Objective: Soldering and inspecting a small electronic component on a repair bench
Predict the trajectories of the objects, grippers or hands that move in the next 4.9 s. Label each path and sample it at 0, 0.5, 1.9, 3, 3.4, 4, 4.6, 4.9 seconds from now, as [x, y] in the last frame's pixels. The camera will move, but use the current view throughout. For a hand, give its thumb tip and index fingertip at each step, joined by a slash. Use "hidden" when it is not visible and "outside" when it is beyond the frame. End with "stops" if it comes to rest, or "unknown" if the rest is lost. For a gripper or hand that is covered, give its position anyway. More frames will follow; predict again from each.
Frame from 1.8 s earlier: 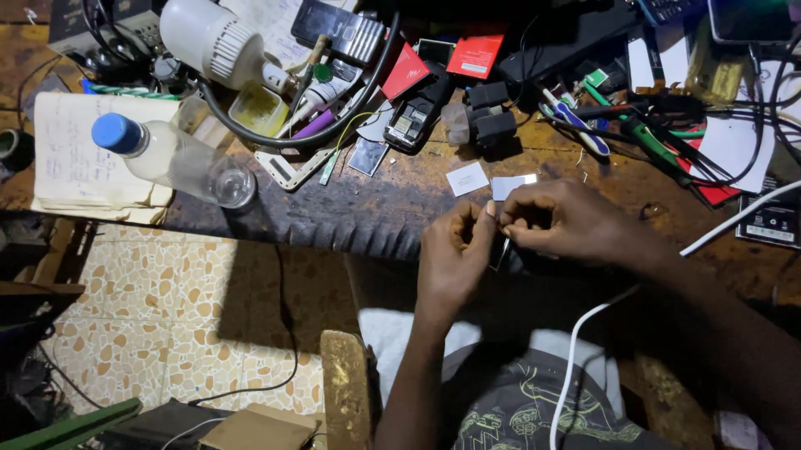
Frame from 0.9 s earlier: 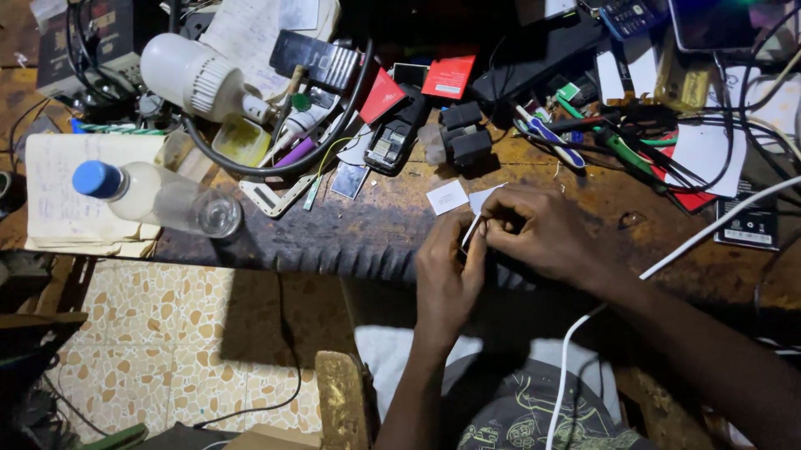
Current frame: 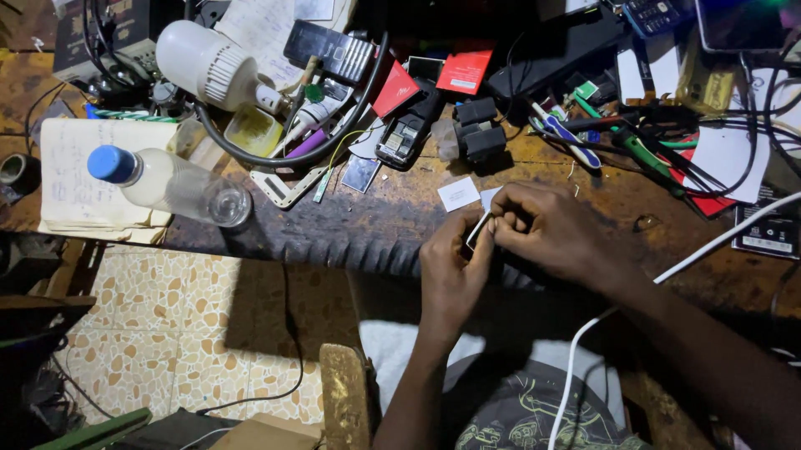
small white rectangular screen frame with orange flex cable: [479, 230] [479, 231] [479, 234] [510, 236] [503, 227] [496, 223] [504, 223] [508, 225]
left hand: [488, 225]/[489, 219] [487, 223]/[488, 218] [487, 228]/[481, 218] [501, 254]/[502, 246] [507, 250]/[501, 246] [496, 246]/[495, 243] [498, 244]/[495, 241] [492, 239]/[491, 237]
right hand: [497, 220]/[499, 218] [497, 219]/[500, 215] [511, 214]/[510, 209] [522, 247]/[528, 224] [510, 246]/[522, 219] [498, 237]/[512, 212] [502, 231]/[523, 217] [505, 228]/[526, 221]

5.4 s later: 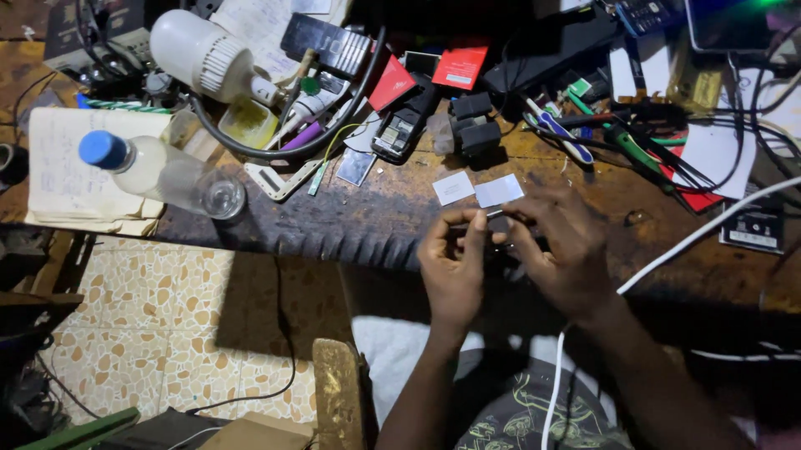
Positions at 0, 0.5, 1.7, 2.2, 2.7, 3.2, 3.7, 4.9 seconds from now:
small white rectangular screen frame with orange flex cable: [486, 220] [493, 230] [504, 252] [501, 256] [501, 258] [504, 242] [535, 253] [533, 250]
left hand: [483, 217]/[484, 216] [493, 215]/[493, 216] [497, 228]/[497, 217] [501, 231]/[504, 221] [491, 235]/[494, 230] [493, 224]/[499, 212] [497, 268]/[511, 227] [494, 262]/[514, 227]
right hand: [506, 217]/[506, 206] [499, 225]/[513, 217] [508, 227]/[507, 215] [505, 237]/[512, 226] [533, 207]/[534, 191] [522, 234]/[521, 211] [533, 232]/[530, 218] [531, 225]/[526, 215]

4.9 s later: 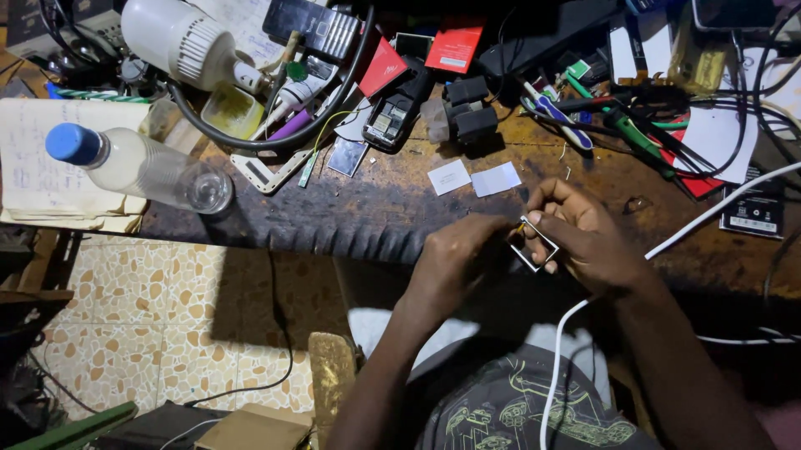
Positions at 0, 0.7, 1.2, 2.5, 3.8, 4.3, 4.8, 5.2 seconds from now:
left hand: [493, 256]/[513, 220] [510, 218]/[512, 235] [507, 224]/[507, 216] [510, 233]/[518, 221] [508, 220]/[511, 224] [513, 218]/[516, 224] [517, 226]/[517, 220] [513, 221]/[519, 221]

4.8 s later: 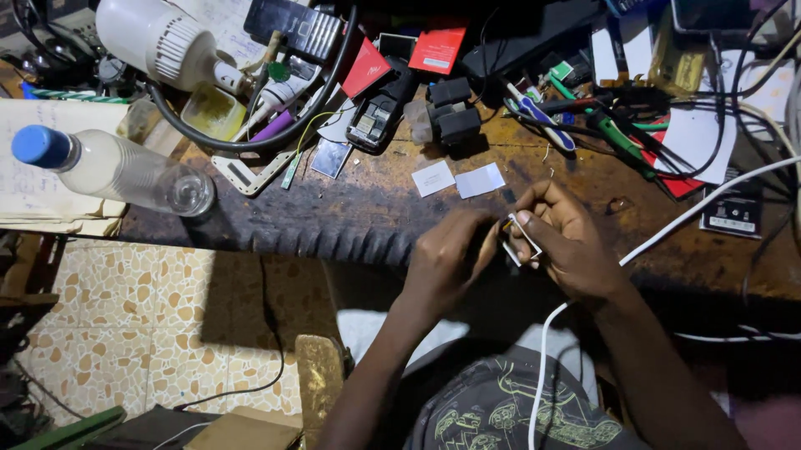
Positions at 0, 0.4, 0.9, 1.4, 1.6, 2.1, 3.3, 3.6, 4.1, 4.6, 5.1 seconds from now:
small white rectangular screen frame with orange flex cable: [521, 240] [519, 240] [519, 242] [509, 239] [509, 238] [509, 230] [508, 228] [507, 227] [504, 237] stops
left hand: [498, 228]/[498, 222] [494, 223]/[500, 223] [496, 228]/[497, 225] [498, 222]/[495, 221] [501, 222]/[497, 219] [497, 219]/[497, 221] [496, 220]/[492, 223] [490, 216]/[491, 217] [488, 218]/[489, 211] [488, 212]/[490, 215] [483, 211]/[484, 210]
right hand: [518, 218]/[514, 208] [516, 221]/[512, 210] [514, 221]/[508, 212] [513, 230]/[516, 210] [513, 230]/[519, 209] [509, 230]/[511, 210] [507, 232]/[508, 211] stops

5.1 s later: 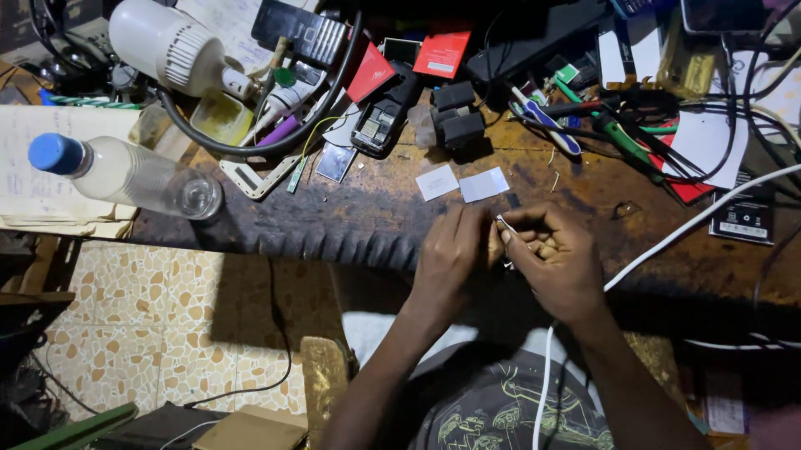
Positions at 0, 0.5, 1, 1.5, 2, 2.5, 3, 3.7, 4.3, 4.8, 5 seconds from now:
small white rectangular screen frame with orange flex cable: [507, 238] [508, 235] [509, 235] [513, 215] [505, 223] [504, 229] [499, 210] [502, 225] [476, 229] [476, 222] [484, 225]
left hand: [488, 216]/[489, 215] [492, 229]/[487, 217] [504, 246]/[508, 244] [511, 258]/[516, 239] [506, 254]/[510, 242] [469, 238]/[498, 250] [490, 235]/[493, 231] [496, 245]/[498, 240] [473, 243]/[481, 245] [470, 236]/[478, 238] [477, 240]/[487, 241]
right hand: [508, 234]/[507, 213] [519, 225]/[521, 199] [514, 240]/[520, 228] [508, 238]/[510, 239] [502, 236]/[506, 231] [498, 255]/[504, 242] [517, 238]/[526, 227] [503, 232]/[506, 229] [504, 234]/[504, 233] [482, 229]/[482, 225] [488, 231]/[496, 236]

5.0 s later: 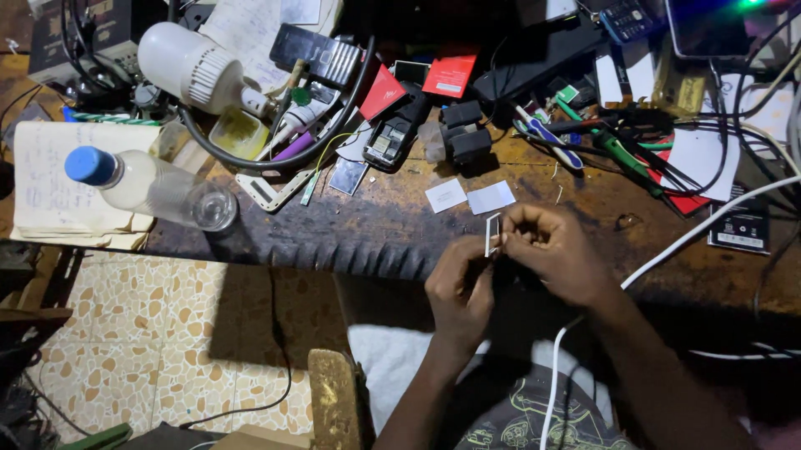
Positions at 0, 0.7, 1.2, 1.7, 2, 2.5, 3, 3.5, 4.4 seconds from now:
small white rectangular screen frame with orange flex cable: [493, 234] [472, 223] [485, 216] [492, 211] [490, 213] [493, 210] [485, 215] [481, 218] [477, 230]
left hand: [488, 247]/[498, 247] [477, 244]/[479, 247] [481, 237]/[487, 241] [481, 225]/[484, 238] [481, 225]/[481, 239] [474, 221]/[480, 236] [466, 219]/[474, 232] [471, 235]/[473, 239] [464, 245]/[467, 256]
right hand: [496, 240]/[503, 245] [501, 244]/[505, 229] [510, 254]/[497, 233] [494, 246]/[500, 236] [495, 245]/[500, 240] [485, 245]/[492, 239] [497, 247]/[505, 236] [502, 246]/[497, 242] [501, 244]/[495, 242]

